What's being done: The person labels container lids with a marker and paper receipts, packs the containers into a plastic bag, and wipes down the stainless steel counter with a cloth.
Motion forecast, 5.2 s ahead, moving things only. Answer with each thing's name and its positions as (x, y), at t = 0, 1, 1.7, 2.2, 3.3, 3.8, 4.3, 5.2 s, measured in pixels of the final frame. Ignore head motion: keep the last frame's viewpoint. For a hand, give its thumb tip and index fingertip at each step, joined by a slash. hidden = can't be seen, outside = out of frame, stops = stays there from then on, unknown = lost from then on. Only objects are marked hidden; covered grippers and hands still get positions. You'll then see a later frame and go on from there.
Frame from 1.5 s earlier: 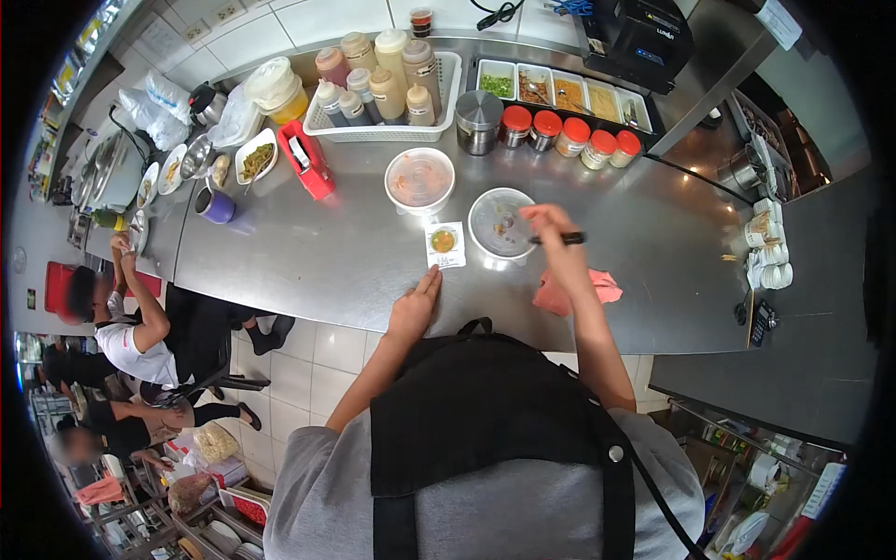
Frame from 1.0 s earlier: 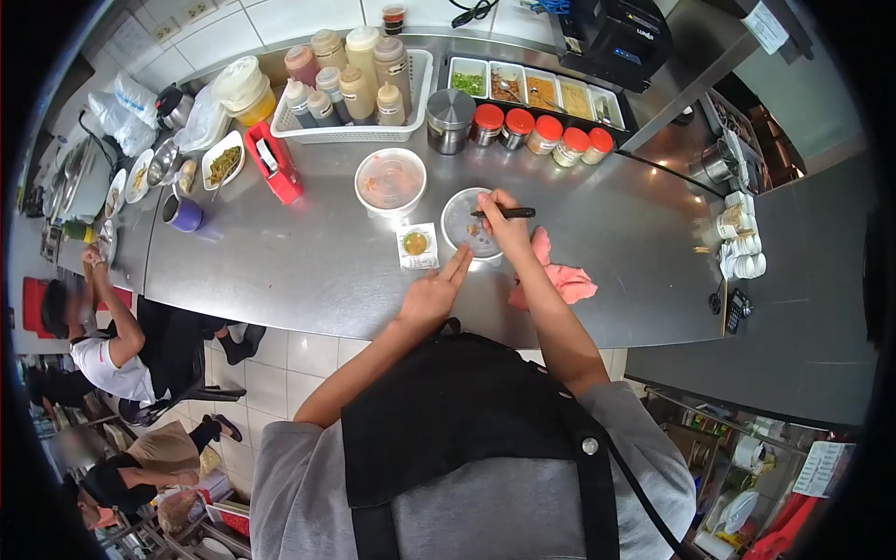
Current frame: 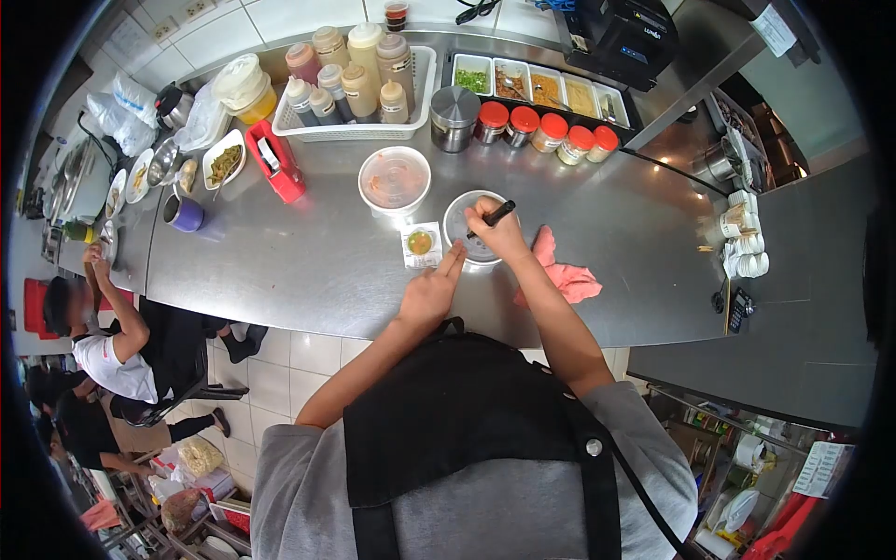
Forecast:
black marker pen: (491, 218) (496, 216) (501, 214) (503, 213) (474, 247) (528, 177) (564, 232) (516, 253)
white lidded tub of dark food: (477, 227) (477, 227) (477, 227) (477, 227) (482, 227) (491, 174) stops
white lidded tub of pinkish food: (395, 179) (395, 179) (395, 179) (395, 179) (394, 180) (376, 193) (489, 261) (493, 255)
left hand: (445, 280)/(459, 246) (442, 280)/(458, 245) (438, 283)/(453, 247) (442, 282)/(459, 248) (369, 181)/(364, 189) (355, 214)/(357, 220) (471, 271)/(465, 272) (468, 264)/(453, 262)
right hand: (467, 210)/(484, 219) (478, 203)/(493, 212) (483, 198)/(495, 209) (490, 195)/(502, 208) (451, 225)/(464, 244) (522, 149)/(507, 170) (564, 200)/(548, 213) (492, 229)/(500, 245)

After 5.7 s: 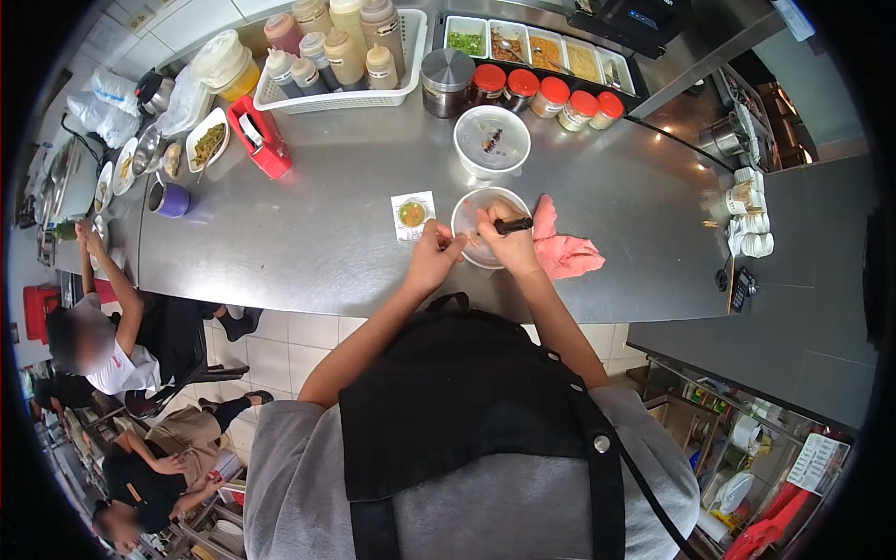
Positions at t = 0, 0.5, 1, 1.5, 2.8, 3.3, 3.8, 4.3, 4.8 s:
black marker pen: (505, 228) (515, 227) (515, 226) (521, 224) (484, 232) (477, 255) (353, 214) (335, 220) (335, 220)
white lidded tub of pinkish food: (490, 227) (490, 227) (490, 227) (490, 227) (490, 227) (490, 227) (489, 227) (510, 131) (500, 117)
pink cleaning cloth: (561, 249) (561, 249) (561, 249) (561, 249) (561, 249) (561, 249) (561, 249) (561, 249) (541, 245)
left hand: (464, 234)/(449, 232) (463, 235)/(449, 233) (463, 235)/(450, 234) (463, 236)/(449, 235) (408, 219)/(445, 209) (413, 258)/(449, 199) (357, 221)/(343, 200) (385, 250)/(381, 227) (380, 249)/(385, 228)
right hand: (479, 211)/(499, 222) (488, 209)/(502, 220) (495, 205)/(508, 217) (500, 202)/(509, 215) (451, 207)/(461, 230) (441, 246)/(437, 238) (524, 234)/(530, 236) (556, 137)/(545, 140) (543, 222)/(557, 191)

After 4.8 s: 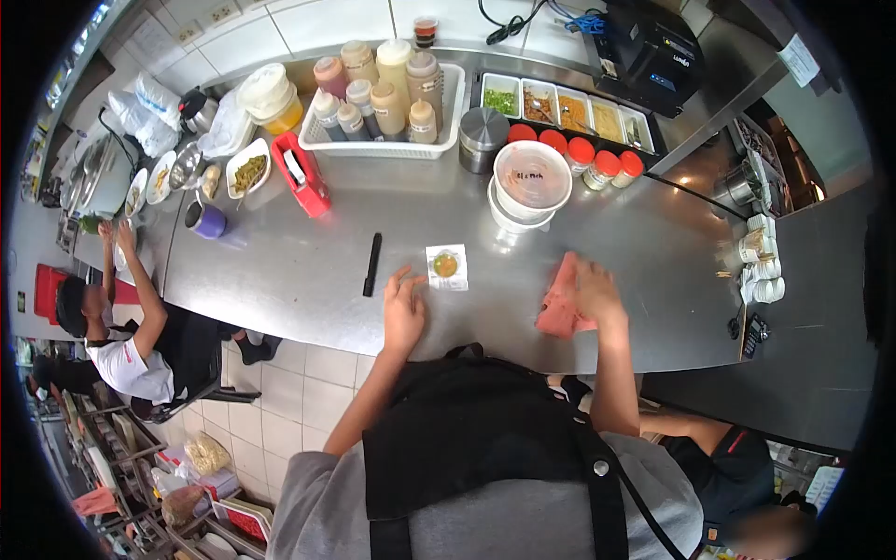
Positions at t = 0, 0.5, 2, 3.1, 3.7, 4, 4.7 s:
black marker pen: (372, 265) (372, 265) (427, 279) (411, 274) stops
white lidded tub of dark food: (515, 214) (515, 214) (515, 214) (515, 214) (509, 233) (507, 245) (507, 245)
white lidded tub of pinkish food: (532, 178) (532, 178) (532, 178) (532, 178) (529, 204) (521, 214) (521, 214)
pink cleaning cloth: (564, 300) (555, 266) (362, 251) (313, 249) stops
left hand: (415, 295)/(421, 277) (441, 290)/(448, 277) (399, 238)/(387, 213) (421, 274)/(411, 232) (425, 294)/(423, 255) (390, 302)/(386, 274) (435, 291)/(439, 281)
right hand: (566, 278)/(581, 249) (554, 282)/(554, 249) (418, 296)/(418, 287) (477, 270)/(477, 260) (535, 236)/(546, 229) (586, 242)/(588, 243) (552, 308)/(539, 299)

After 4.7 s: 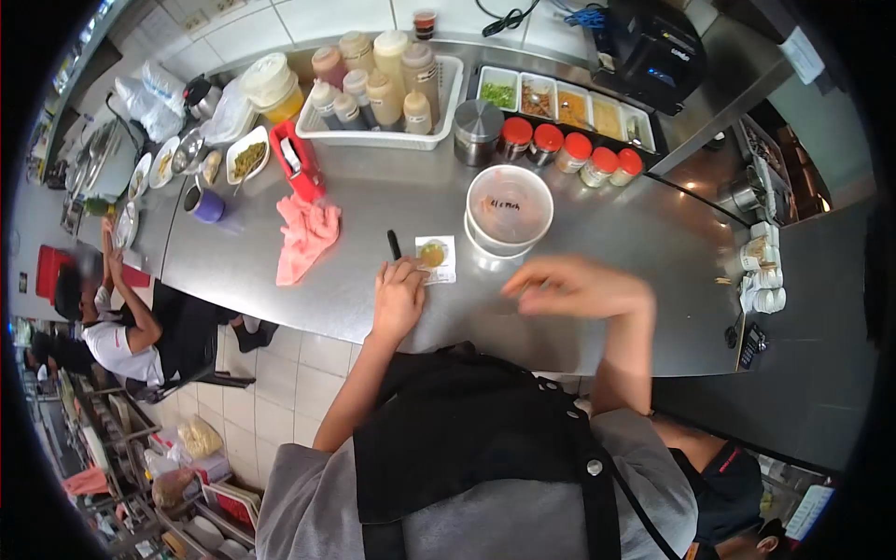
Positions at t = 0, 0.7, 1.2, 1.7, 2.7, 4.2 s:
white paper receipt: (435, 260) (435, 260) (438, 267) (437, 267) (437, 267) (510, 215)
left hand: (419, 281)/(424, 271) (413, 303)/(421, 289) (424, 282)/(424, 271) (427, 289)/(424, 270) (427, 293)/(425, 269) (430, 283)/(424, 253)
right hand: (528, 302)/(518, 293) (439, 262)/(435, 239) (455, 293)/(448, 283) (443, 288)/(435, 276) (446, 301)/(439, 288) (531, 226)/(546, 220)

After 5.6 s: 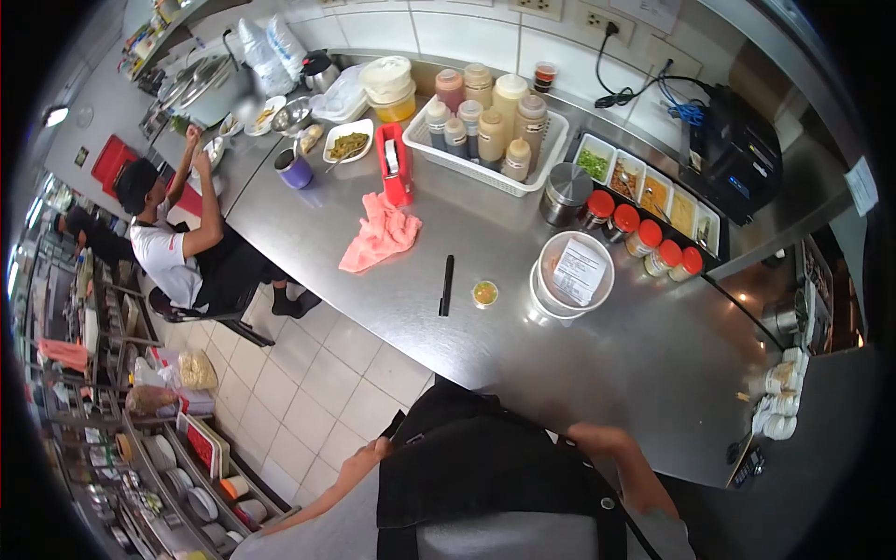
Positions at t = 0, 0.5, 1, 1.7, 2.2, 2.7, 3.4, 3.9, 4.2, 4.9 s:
left hand: (395, 455)/(384, 448) (400, 504)/(394, 498) (387, 499)/(383, 493) (371, 477)/(372, 470) (377, 480)/(383, 473) (405, 437)/(417, 428) (425, 436)/(431, 425) (409, 451)/(407, 448) (407, 459)/(399, 456) (403, 458)/(397, 451)
right hand: (571, 452)/(565, 448) (583, 465)/(572, 464) (576, 464)/(568, 458) (555, 504)/(549, 493) (577, 505)/(572, 498) (523, 451)/(522, 442) (454, 421)/(451, 416) (422, 426)/(422, 424) (409, 449)/(412, 444) (411, 437)/(415, 438)

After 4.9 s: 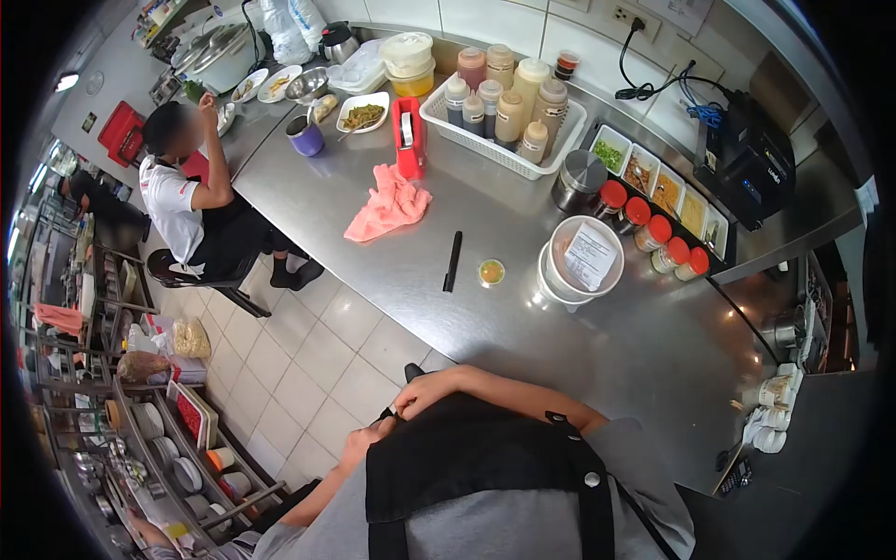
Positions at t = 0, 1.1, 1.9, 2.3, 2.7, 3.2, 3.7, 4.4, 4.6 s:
small cup of yellow sauce: (491, 272) (491, 272) (491, 272) (491, 272) (486, 272) (487, 315) (437, 245) hidden hidden
left hand: (397, 435)/(390, 427) (362, 414)/(364, 411) (208, 480)/(207, 481) (211, 473)/(202, 469) (250, 459)/(240, 455) (384, 359)/(380, 350) (273, 111)/(286, 103) (283, 10)/(280, 5) (292, 5)/outside
right hand: (406, 413)/(410, 415) (378, 416)/(383, 414) (430, 340)/(431, 335) (478, 358)/(509, 348) (474, 280)/(484, 255) (470, 321)/(482, 303) (425, 246)/(435, 226) (321, 203)/(330, 190) (327, 198)/(334, 192)

